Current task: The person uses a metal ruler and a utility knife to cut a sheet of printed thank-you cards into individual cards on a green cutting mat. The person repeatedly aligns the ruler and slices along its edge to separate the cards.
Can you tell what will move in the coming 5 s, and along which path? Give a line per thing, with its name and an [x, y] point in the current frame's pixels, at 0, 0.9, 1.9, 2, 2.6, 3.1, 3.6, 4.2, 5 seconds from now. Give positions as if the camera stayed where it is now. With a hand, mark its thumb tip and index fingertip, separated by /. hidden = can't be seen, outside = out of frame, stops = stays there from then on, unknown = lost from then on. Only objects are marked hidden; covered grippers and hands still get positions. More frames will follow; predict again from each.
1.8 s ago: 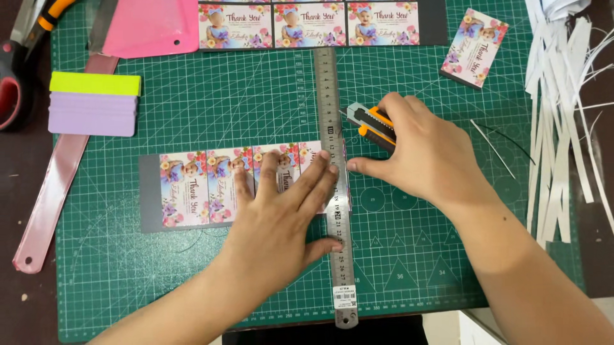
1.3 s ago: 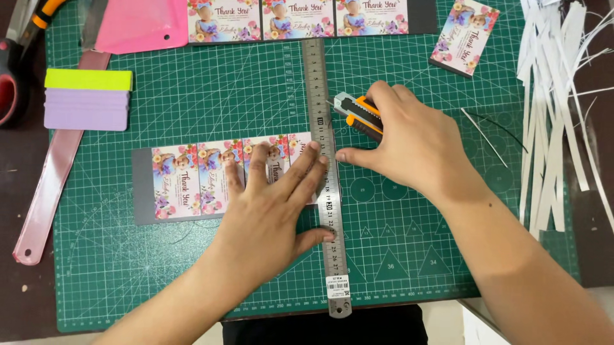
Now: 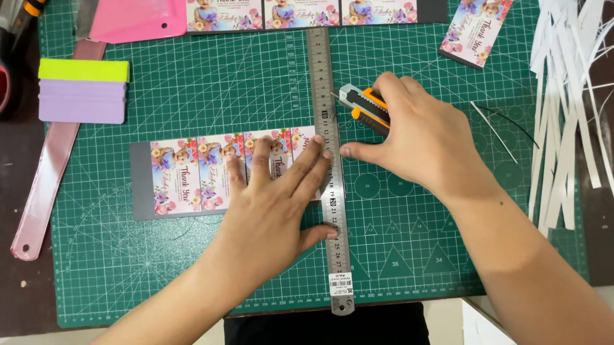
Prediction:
orange and black utility knife: [387, 121] [386, 120] [386, 120] [387, 120] [387, 121] [410, 141] [397, 185] [373, 192] [372, 195]
left hand: [336, 237]/[326, 153] [337, 237]/[327, 154] [339, 235]/[326, 156] [339, 236]/[327, 155] [337, 236]/[326, 159] [335, 234]/[325, 143] [337, 235]/[327, 148] [341, 227]/[332, 140] [344, 223]/[331, 133]
right hand: [343, 152]/[381, 105] [343, 153]/[381, 103] [344, 152]/[379, 103] [344, 152]/[380, 105] [343, 153]/[380, 102] [396, 144]/[391, 99] [382, 165]/[375, 115] [358, 168]/[352, 170] [355, 167]/[348, 172]

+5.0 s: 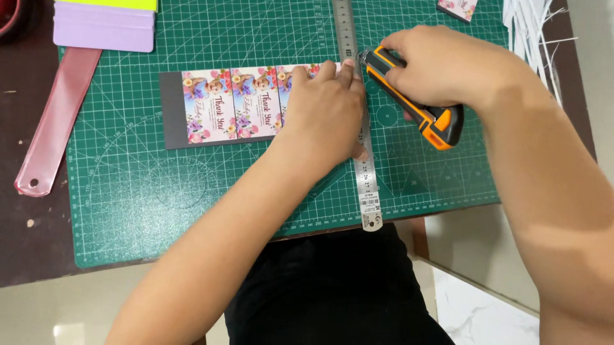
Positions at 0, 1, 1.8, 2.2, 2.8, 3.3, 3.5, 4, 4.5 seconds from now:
orange and black utility knife: [413, 99] [413, 110] [435, 120] [414, 96] [408, 96] [413, 113] [417, 120] [421, 134] [429, 158]
right hand: [401, 71]/[390, 84] [402, 88]/[407, 99] [391, 104]/[402, 118] [410, 72]/[387, 53] [404, 71]/[387, 87] [399, 93]/[403, 107] [394, 101]/[410, 112] [393, 116]/[409, 130] [400, 143]/[398, 150]

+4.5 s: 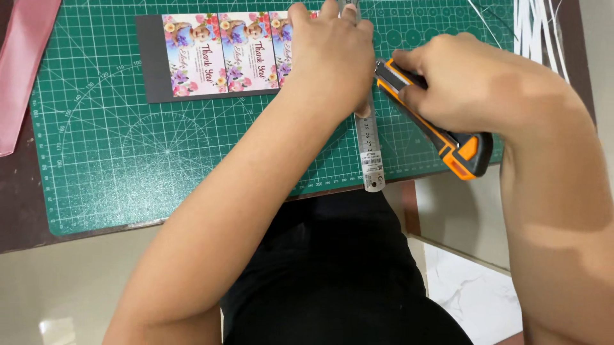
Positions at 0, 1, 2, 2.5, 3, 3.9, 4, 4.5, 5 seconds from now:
steel ruler: [360, 58] [341, 60] [340, 55] [341, 61] [344, 65] [346, 68] [346, 67] [373, 57] [342, 44]
orange and black utility knife: [433, 119] [475, 69] [479, 68] [479, 68] [479, 68] [479, 68] [479, 68] [475, 34] [432, 18]
strip of four thank-you cards: [253, 53] [253, 53] [253, 53] [253, 53] [253, 53] [253, 53] [269, 60] [297, 55] [303, 48]
thin dark offcut sliver: hidden [382, 58] outside outside outside [529, 10] stops
left hand: [367, 112]/[360, 31] [341, 118]/[335, 38] [329, 124]/[342, 50] [329, 130]/[342, 48] [331, 128]/[343, 57] [332, 140]/[346, 65] [330, 148]/[344, 64] [366, 110]/[369, 41] [345, 92]/[354, 42]
right hand: [409, 92]/[406, 103] [473, 45]/[453, 18] outside [378, 9]/[352, 4] outside [535, 20]/[528, 12] [475, 66]/[489, 30] [470, 21]/[459, 23] [394, 54]/[439, 24]

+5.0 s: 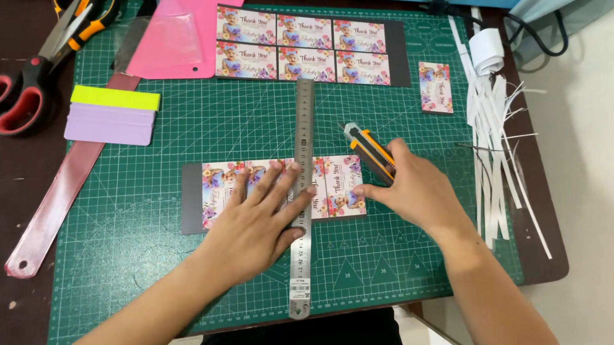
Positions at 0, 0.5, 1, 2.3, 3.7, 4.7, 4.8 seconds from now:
steel ruler: [303, 193] [321, 191] [321, 181] [315, 182] stops
orange and black utility knife: [386, 168] [391, 156] [391, 158] [393, 178] [390, 176] stops
left hand: [304, 233]/[313, 191] [325, 236]/[331, 188] [327, 227]/[325, 168] [317, 225]/[301, 163] [317, 235]/[302, 165] stops
right hand: [354, 193]/[392, 172] [360, 182]/[399, 161] [359, 180]/[400, 159] [363, 191]/[398, 178] stops

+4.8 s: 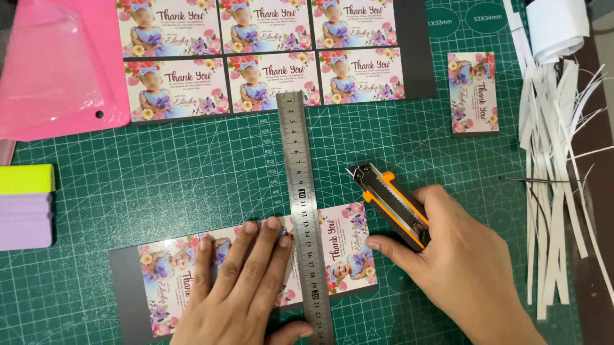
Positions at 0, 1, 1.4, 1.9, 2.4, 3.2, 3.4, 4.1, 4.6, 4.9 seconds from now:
steel ruler: [309, 261] [310, 261] [310, 259] [308, 259] [312, 261] [295, 261] [301, 258] stops
left hand: [318, 326]/[286, 237] [316, 327]/[287, 238] [318, 326]/[286, 238] [317, 326]/[283, 238] [320, 326]/[312, 254] [318, 320]/[294, 251] [319, 329]/[302, 254] [324, 333]/[306, 251] stops

